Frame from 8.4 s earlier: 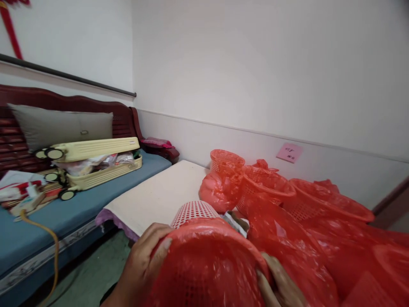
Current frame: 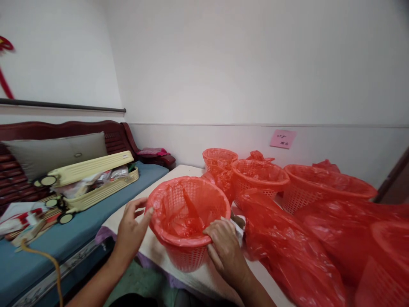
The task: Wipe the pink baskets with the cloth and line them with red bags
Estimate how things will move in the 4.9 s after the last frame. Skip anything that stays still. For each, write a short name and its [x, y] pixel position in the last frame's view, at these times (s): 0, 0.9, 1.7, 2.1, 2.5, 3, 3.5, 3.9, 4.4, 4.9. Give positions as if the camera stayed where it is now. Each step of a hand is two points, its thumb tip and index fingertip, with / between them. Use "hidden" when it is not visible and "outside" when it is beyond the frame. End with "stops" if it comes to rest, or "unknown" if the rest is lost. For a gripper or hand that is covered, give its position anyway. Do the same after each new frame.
pink basket lined with a red bag: [188, 218] [186, 219] [180, 222] [176, 227] stops
left hand: [152, 211]/[148, 203] [154, 210]/[153, 216] [148, 220]/[149, 225] [140, 229]/[144, 227] stops
right hand: [210, 240]/[204, 237] [208, 241]/[200, 235] [211, 249]/[199, 236] [210, 259]/[199, 242] [214, 256]/[201, 241] [217, 254]/[204, 241] stops

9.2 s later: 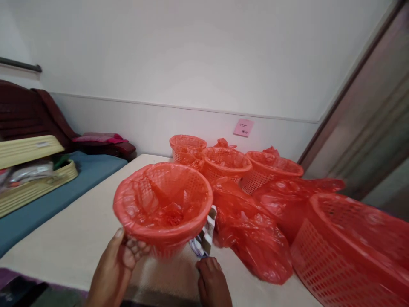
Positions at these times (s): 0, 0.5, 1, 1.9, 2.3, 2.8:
pink basket lined with a red bag: [164, 207] [165, 229] stops

